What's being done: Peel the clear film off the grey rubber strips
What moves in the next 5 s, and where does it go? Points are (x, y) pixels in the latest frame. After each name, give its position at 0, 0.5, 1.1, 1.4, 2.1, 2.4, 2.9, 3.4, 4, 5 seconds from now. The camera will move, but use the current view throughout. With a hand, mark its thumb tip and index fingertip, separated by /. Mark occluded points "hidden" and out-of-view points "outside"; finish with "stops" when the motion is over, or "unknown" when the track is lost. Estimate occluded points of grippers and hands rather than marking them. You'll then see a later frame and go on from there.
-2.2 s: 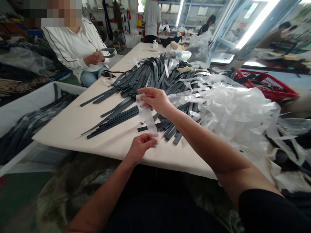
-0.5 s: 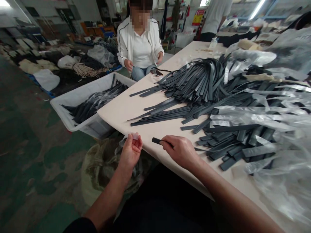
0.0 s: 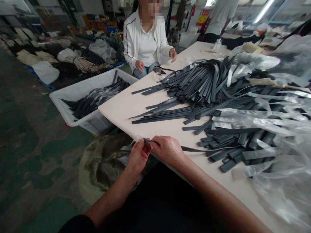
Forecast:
clear plastic film sleeve: (131, 146) (126, 140) (130, 147) (130, 149) (154, 161) (153, 159) (132, 169) (121, 165) (177, 209) (194, 223)
grey rubber strip: (187, 149) (157, 145) (156, 161) (167, 169) (171, 174) (171, 183) (161, 176) (122, 165) (169, 202) (188, 220)
left hand: (144, 139)/(143, 141) (134, 138)/(134, 140) (143, 156)/(146, 156) (143, 158)/(146, 156) (159, 165)/(159, 165) (153, 160)/(154, 160) (152, 162)/(155, 162) (101, 140)/(103, 134) (183, 180)/(185, 181) (204, 171)/(202, 171)
right hand: (151, 142)/(152, 147) (163, 148)/(157, 140) (164, 165)/(156, 153) (185, 179)/(176, 164) (175, 186)/(165, 175) (192, 225)/(177, 201) (163, 181)/(156, 180) unknown

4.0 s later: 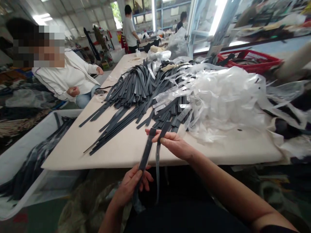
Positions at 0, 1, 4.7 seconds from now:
clear plastic film sleeve: (138, 197) (152, 196) hidden
grey rubber strip: (138, 197) (154, 196) hidden
left hand: (143, 169)/(149, 168) (149, 151)/(155, 151) unknown
right hand: (158, 139)/(151, 141) (150, 136)/(143, 136) (253, 119)/(248, 112)

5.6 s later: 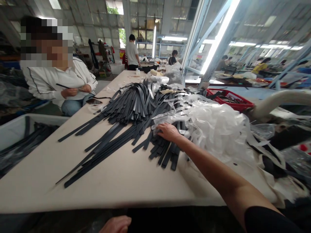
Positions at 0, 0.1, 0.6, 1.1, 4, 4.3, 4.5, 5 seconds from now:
clear plastic film sleeve: (164, 120) (163, 120) (163, 134) (142, 189) hidden outside (59, 228) (92, 221)
right hand: (157, 133)/(157, 129) (155, 133)/(156, 129) (147, 146)/(142, 145) (145, 168)/(137, 169) unknown

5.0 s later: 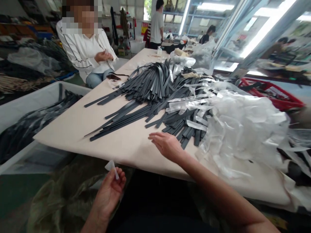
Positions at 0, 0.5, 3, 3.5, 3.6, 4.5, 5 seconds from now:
clear plastic film sleeve: (111, 167) (94, 165) (85, 177) (105, 172) (114, 172) stops
grey rubber strip: (155, 124) (155, 123) (148, 191) (148, 185) (149, 184) (140, 181) (143, 180)
left hand: (115, 172)/(116, 169) (96, 168)/(97, 165) (110, 179)/(114, 176) (122, 175)/(123, 173) (128, 175)/(130, 174) (127, 175)/(130, 174) (125, 173)/(127, 173)
right hand: (152, 141)/(147, 139) (160, 121)/(161, 122) unknown

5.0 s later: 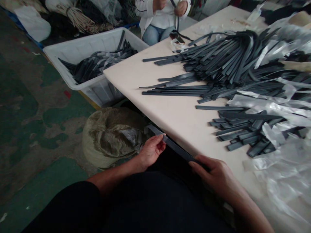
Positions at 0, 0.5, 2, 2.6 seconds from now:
clear plastic film sleeve: (154, 130) (156, 130) (145, 150) (173, 172)
grey rubber strip: (179, 150) (179, 149) (156, 159) (175, 174)
left hand: (165, 136)/(165, 137) (163, 134)/(163, 134) (110, 122)/(115, 118) (170, 137)/(173, 137)
right hand: (185, 160)/(191, 168) (189, 159)/(192, 167) (194, 171)/(189, 175) (215, 143)/(197, 141)

